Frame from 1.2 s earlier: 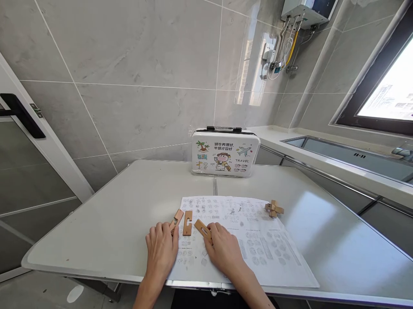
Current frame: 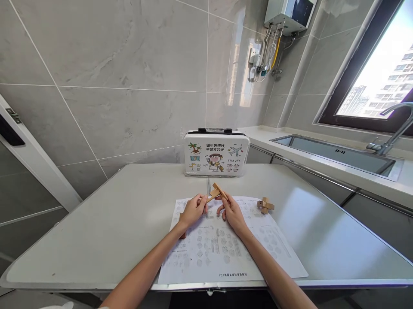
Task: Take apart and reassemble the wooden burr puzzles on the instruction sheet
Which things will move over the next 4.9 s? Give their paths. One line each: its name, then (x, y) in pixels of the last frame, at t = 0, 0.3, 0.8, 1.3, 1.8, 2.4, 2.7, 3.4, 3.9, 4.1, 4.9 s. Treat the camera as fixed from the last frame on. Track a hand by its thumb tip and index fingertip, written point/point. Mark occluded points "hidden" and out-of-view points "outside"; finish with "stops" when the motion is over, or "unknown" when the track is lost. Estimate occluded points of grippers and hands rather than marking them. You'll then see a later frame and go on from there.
flat-slat wooden burr puzzle: (213, 196) (213, 196) (213, 196) (213, 196) (213, 196) (208, 192) (195, 187) (202, 192) stops
slotted wooden slat: (219, 191) (218, 192) (211, 196) (211, 197) (211, 197) hidden hidden hidden hidden hidden hidden
left hand: (209, 196)/(209, 203) (209, 198)/(211, 206) (209, 197)/(210, 205) (214, 200)/(214, 205) (215, 202)/(216, 205) (207, 195)/(208, 198) (194, 189)/(196, 192) (199, 194)/(201, 197) (196, 193)/(199, 195) (197, 194)/(200, 195) (200, 194)/(201, 194)
right hand: (222, 197)/(218, 191) (221, 199)/(218, 191) (216, 206)/(211, 194) (220, 204)/(214, 193) (220, 203)/(214, 194) (219, 203)/(218, 192) (219, 206)/(215, 203) (208, 223)/(203, 221) (201, 238)/(192, 229) (198, 240)/(192, 229) (200, 231)/(202, 229)

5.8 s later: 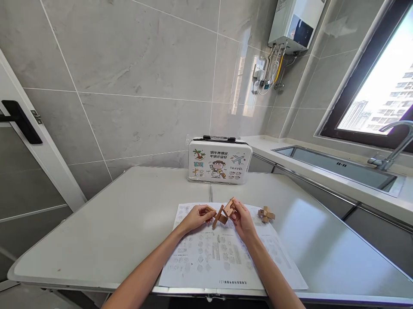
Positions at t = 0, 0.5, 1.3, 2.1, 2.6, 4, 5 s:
flat-slat wooden burr puzzle: (220, 216) (221, 219) (221, 218) (214, 217) (215, 216) (249, 205) (249, 205)
C-notched wooden slat: (229, 208) (223, 212) (221, 216) hidden hidden hidden hidden
left hand: (216, 213)/(216, 218) (218, 217)/(218, 221) (217, 215)/(218, 219) (211, 206)/(218, 203) (221, 222)/(220, 212) (213, 210)/(213, 210) (213, 211)/(214, 212)
right hand: (234, 200)/(234, 207) (228, 203)/(225, 207) (226, 204)/(226, 211) (219, 212)/(218, 214) (220, 211)/(218, 213) (242, 202)/(244, 205) (229, 205)/(231, 209)

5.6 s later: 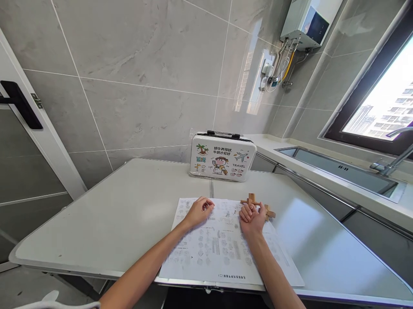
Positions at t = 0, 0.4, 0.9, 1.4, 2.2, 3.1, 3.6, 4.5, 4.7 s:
chunky wooden cross puzzle: (269, 213) (269, 213) (269, 211) (237, 197) (215, 204) (212, 198) (216, 204) stops
left hand: (214, 206)/(214, 208) (214, 206)/(215, 208) (214, 206)/(215, 209) (217, 206)/(216, 206) (217, 207)/(221, 201) (219, 208)/(215, 192) (221, 209)/(220, 198) (224, 216)/(221, 197) (225, 216)/(222, 198)
right hand: (260, 201)/(254, 211) (266, 204)/(260, 209) (268, 201)/(259, 206) (230, 199)/(227, 201) (217, 210)/(216, 218) (222, 205)/(217, 214) (219, 210)/(217, 218) (219, 215)/(217, 209) (217, 214)/(219, 204)

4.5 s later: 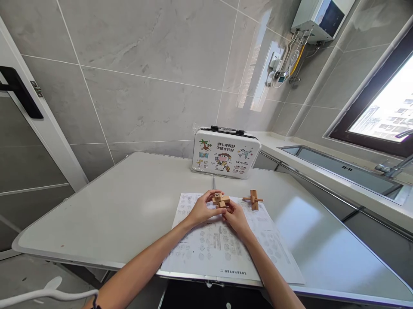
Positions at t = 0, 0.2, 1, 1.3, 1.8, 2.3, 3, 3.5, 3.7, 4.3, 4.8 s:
chunky wooden cross puzzle: (221, 201) (222, 201) (221, 198) (222, 199) (217, 195) (220, 194) (217, 194) (207, 195) (206, 199) (205, 205) (215, 211)
small notched wooden bar: hidden hidden hidden hidden (219, 196) (221, 196) (219, 197) (219, 201) (220, 203) (220, 208) (219, 209)
left hand: (226, 212)/(223, 193) (227, 212)/(224, 194) (220, 195)/(225, 200) (218, 195)/(223, 201) (214, 190)/(217, 198) (218, 194)/(217, 204) (218, 199)/(218, 194) (206, 198)/(207, 191) (205, 201)/(208, 194) (207, 213)/(211, 198) (216, 228)/(221, 203)
right hand: (220, 210)/(219, 204) (219, 210)/(220, 200) (221, 204)/(218, 201) (218, 207)/(217, 204) (210, 219)/(213, 207) (226, 199)/(224, 210) (224, 200)/(224, 208) (223, 203)/(230, 212) (223, 206)/(232, 213) (223, 212)/(230, 216) (221, 213)/(227, 217)

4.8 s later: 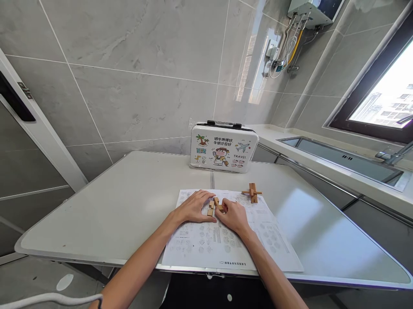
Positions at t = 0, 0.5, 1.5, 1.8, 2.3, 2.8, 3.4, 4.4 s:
flat-slat wooden burr puzzle: (253, 193) (253, 193) (253, 193) (253, 193) (251, 189) (248, 189) (230, 190) (215, 199)
chunky wooden cross puzzle: (213, 206) (211, 205) (191, 193) (191, 192) (183, 191) stops
left hand: (215, 223)/(219, 198) (216, 214)/(218, 200) (193, 191)/(190, 188) (194, 190)/(190, 181) (207, 200)/(211, 195) (206, 200)/(210, 197) (209, 198)/(210, 180) (223, 213)/(217, 190)
right hand: (219, 208)/(226, 212) (215, 207)/(221, 214) (217, 205)/(220, 212) (221, 197)/(224, 206) (247, 190)/(249, 190) (249, 191)/(249, 188) (235, 191)/(232, 195) (221, 196)/(223, 198)

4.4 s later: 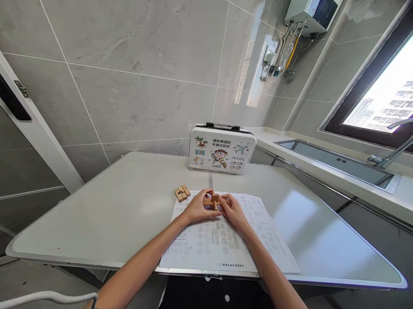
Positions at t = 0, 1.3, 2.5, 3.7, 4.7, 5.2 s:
left hand: (222, 215)/(216, 192) (224, 213)/(216, 187) (225, 213)/(219, 189) (221, 209)/(212, 185) (223, 208)/(215, 188) (220, 201)/(218, 188)

